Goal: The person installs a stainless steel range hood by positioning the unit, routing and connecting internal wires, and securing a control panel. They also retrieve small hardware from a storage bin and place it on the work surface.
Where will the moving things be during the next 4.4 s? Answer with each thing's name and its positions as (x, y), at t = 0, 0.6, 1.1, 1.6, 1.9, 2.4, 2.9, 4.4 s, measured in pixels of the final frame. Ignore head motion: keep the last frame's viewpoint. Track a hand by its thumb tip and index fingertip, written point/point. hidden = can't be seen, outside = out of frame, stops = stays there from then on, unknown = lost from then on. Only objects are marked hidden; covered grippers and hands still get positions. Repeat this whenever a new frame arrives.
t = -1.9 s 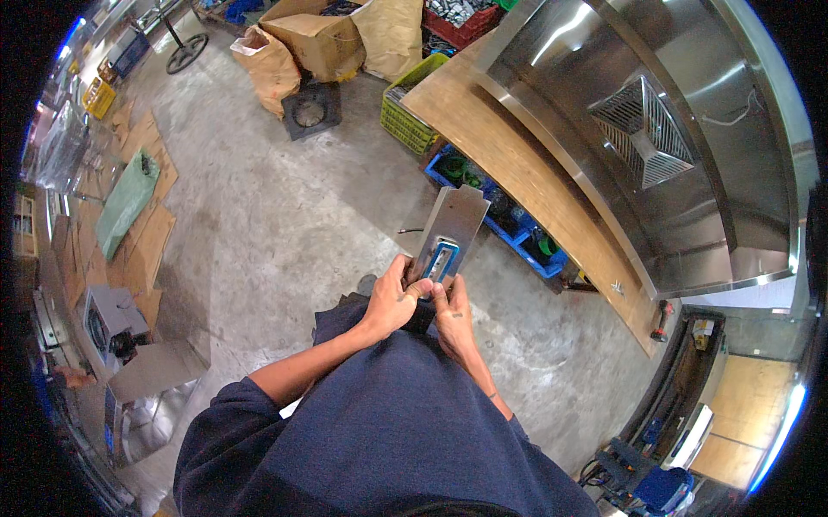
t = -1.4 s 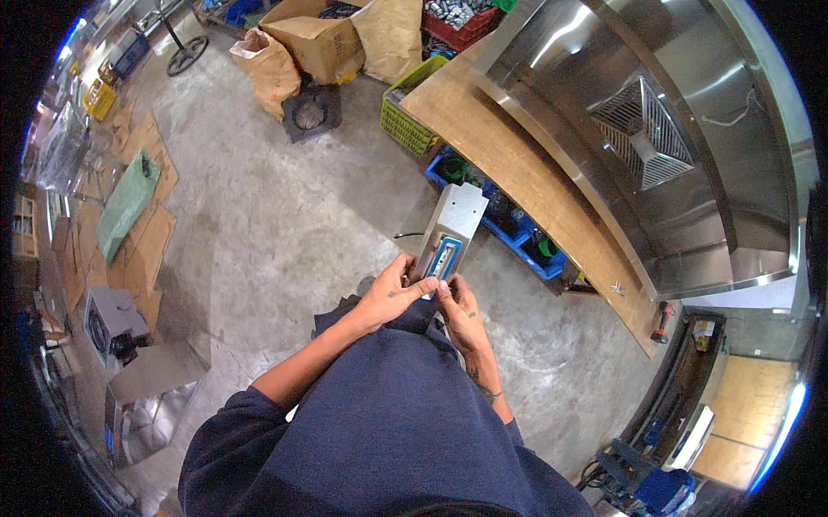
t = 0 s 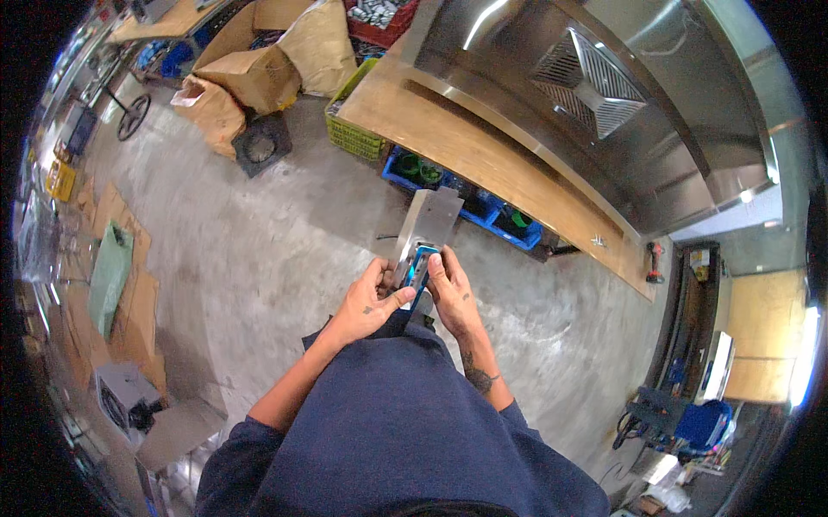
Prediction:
stainless steel panel with cutout: (419, 256) (415, 260) (408, 252) (364, 241) (329, 207) (249, 120) (217, 55) (301, 6)
blue-framed switch module with wire: (418, 269) (415, 277) (408, 269) (366, 248) (338, 212) (285, 77) (311, 48) hidden
left hand: (411, 288)/(397, 267) (417, 278)/(397, 253) (407, 263)/(392, 250) (357, 233)/(359, 235) (309, 205)/(326, 211) (225, 110)/(237, 117) (203, 47)/(215, 57) outside/(294, 10)
right hand: (430, 258)/(420, 255) (428, 261)/(415, 251) (418, 256)/(410, 245) (363, 258)/(386, 225) (329, 225)/(349, 199) (280, 75)/(292, 74) (314, 40)/(310, 48) (370, 16)/(374, 20)

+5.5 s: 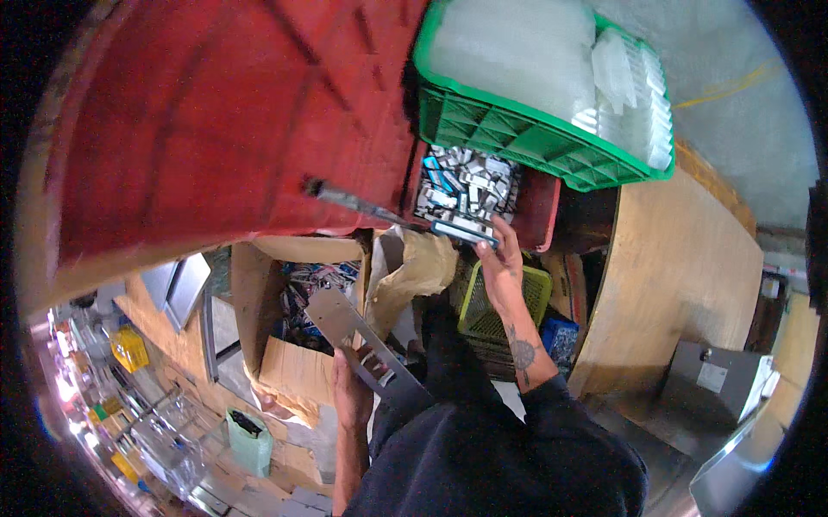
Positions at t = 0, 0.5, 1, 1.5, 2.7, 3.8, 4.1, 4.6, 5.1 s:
stainless steel panel with cutout: (369, 358) (338, 386) (333, 431) (328, 458) (292, 456) (304, 465) (304, 469) (306, 474) (302, 478)
blue-framed switch module with wire: (463, 234) (379, 348) (364, 455) (329, 460) (292, 459) (304, 464) (306, 469) (309, 474) (311, 481)
left hand: (334, 355)/(355, 340) (305, 391)/(326, 370) (308, 437)/(319, 418) (310, 466)/(318, 449) (297, 462)/(289, 444) (292, 467)/(282, 443) (294, 478)/(288, 450) (299, 485)/(289, 460) (304, 487)/(291, 466)
right hand: (477, 244)/(491, 218) (363, 331)/(356, 329) (342, 453)/(343, 440) (314, 463)/(314, 446) (293, 462)/(273, 451) (285, 467)/(269, 460) (287, 469)/(274, 460) (290, 473)/(279, 454) (299, 485)/(288, 467)

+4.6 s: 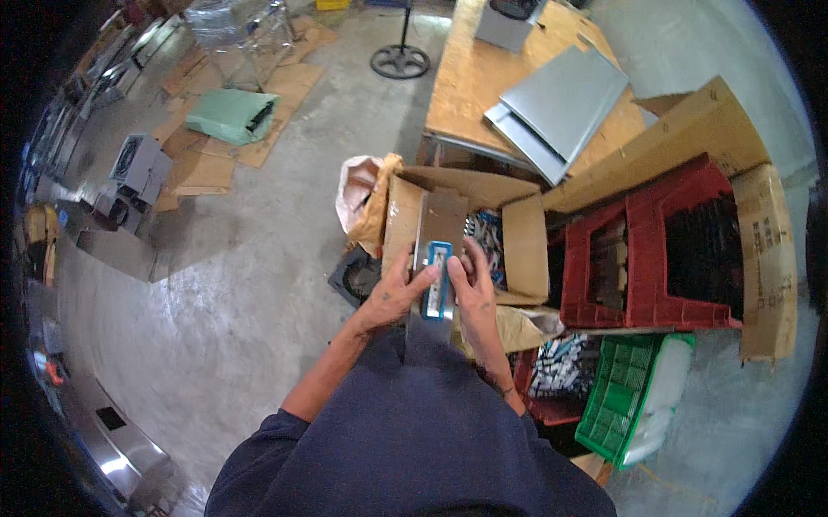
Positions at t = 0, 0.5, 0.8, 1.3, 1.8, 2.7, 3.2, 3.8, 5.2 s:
stainless steel panel with cutout: (436, 274) (451, 275) (473, 277) (443, 348) (361, 441) (262, 475) (248, 472) (235, 497) outside
blue-framed switch module with wire: (437, 278) (449, 286) (472, 286) (440, 353) (359, 441) (261, 474) (249, 473) (236, 497) outside
left hand: (435, 268)/(432, 246) (449, 279)/(438, 253) (473, 289)/(460, 267) (431, 354)/(444, 326) (356, 440)/(375, 429) (247, 466)/(268, 469) (245, 475)/(256, 468) (252, 510)/(237, 502) outside
right hand: (456, 260)/(457, 242) (460, 276)/(460, 258) (479, 288)/(480, 269) (439, 356)/(462, 339) (357, 444)/(372, 445) (244, 466)/(257, 467) (235, 473)/(246, 468) (210, 499)/(218, 506) outside

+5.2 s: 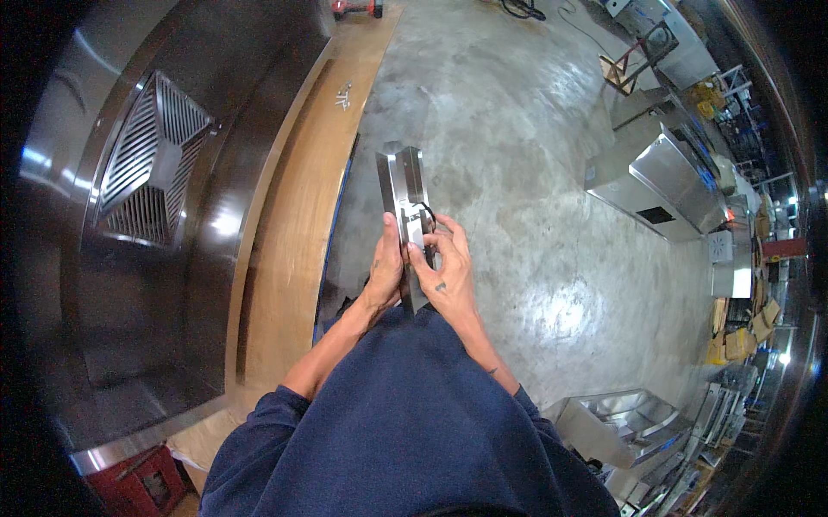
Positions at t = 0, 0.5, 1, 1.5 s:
stainless steel panel with cutout: (411, 227) (412, 130) (436, 85) (423, 123)
blue-framed switch module with wire: (414, 229) (413, 130) (436, 85) (422, 119)
left hand: (386, 214)/(428, 220) (398, 121)/(422, 138) (419, 73)/(428, 86) (404, 124)/(407, 140)
right hand: (413, 249)/(425, 241) (419, 147)/(424, 141) (458, 85)/(458, 76) (445, 105)/(427, 99)

